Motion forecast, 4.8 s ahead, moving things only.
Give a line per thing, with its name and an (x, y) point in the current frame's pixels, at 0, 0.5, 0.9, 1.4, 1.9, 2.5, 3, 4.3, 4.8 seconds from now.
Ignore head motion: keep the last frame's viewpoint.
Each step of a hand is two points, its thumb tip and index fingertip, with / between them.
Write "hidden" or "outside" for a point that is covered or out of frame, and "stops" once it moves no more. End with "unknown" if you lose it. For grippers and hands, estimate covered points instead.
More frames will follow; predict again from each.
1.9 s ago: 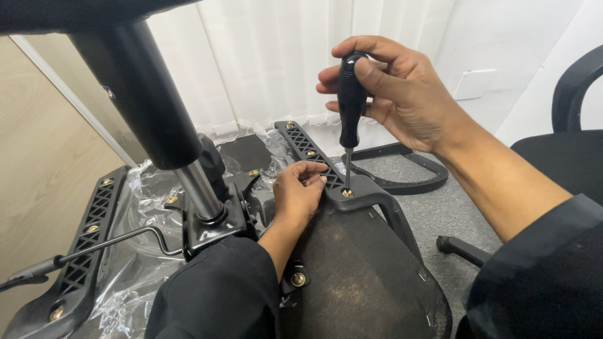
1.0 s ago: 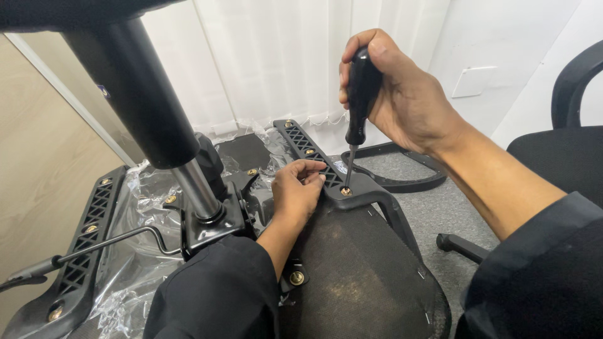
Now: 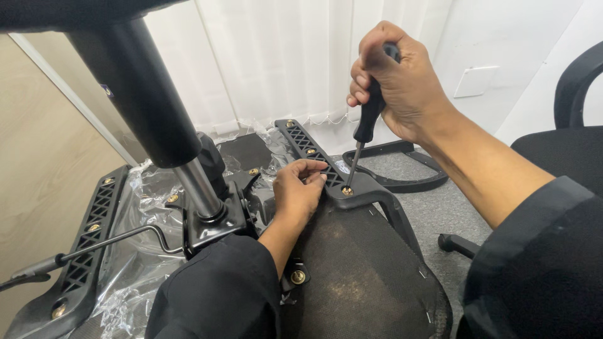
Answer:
black-handled screwdriver: (369, 115) (355, 115) (349, 117) (356, 118) (353, 117) (355, 115) (344, 113) (351, 114) (343, 115)
left hand: (322, 177)/(323, 167) (323, 177)/(324, 168) (323, 178)/(324, 168) (324, 178)/(325, 168) (322, 177)/(323, 167) (332, 174)/(334, 164) (348, 174)/(349, 168) (352, 177)/(355, 170) (345, 175)/(351, 172)
right hand: (370, 44)/(369, 61) (371, 40)/(343, 62) (358, 66)/(337, 59) (330, 75)/(351, 57) (378, 52)/(344, 68) (345, 68)/(354, 49) (345, 68)/(326, 43) (328, 91)/(343, 68) (338, 59)/(315, 57)

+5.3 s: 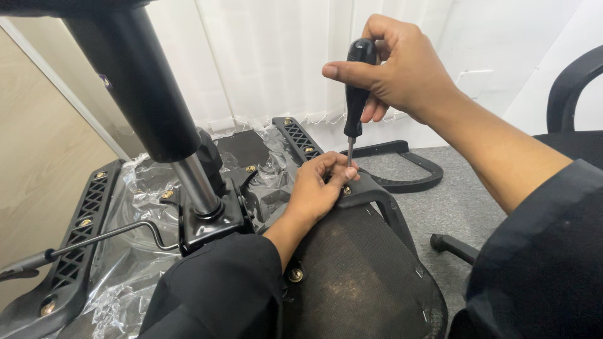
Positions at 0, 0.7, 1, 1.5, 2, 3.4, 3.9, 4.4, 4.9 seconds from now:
black-handled screwdriver: (355, 109) (342, 109) (354, 112) (355, 111) (353, 110) (352, 109) (356, 109) stops
right hand: (332, 70)/(359, 65) (335, 77)/(355, 70) (348, 75)/(327, 63) (329, 67)/(360, 75) (340, 87)/(348, 65) (355, 67)/(331, 60) (337, 71)/(377, 78) (344, 72)/(361, 57) (366, 72)/(344, 63)

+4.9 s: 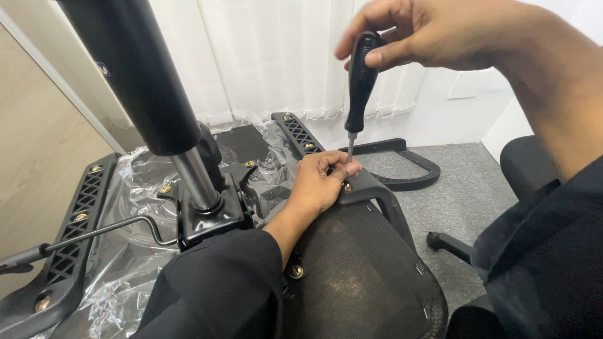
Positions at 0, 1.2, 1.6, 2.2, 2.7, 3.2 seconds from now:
right hand: (366, 65)/(344, 56) (355, 68)/(351, 49) (347, 55)/(362, 53) (330, 57)/(378, 65) (349, 66)/(338, 42) (341, 52)/(345, 51)

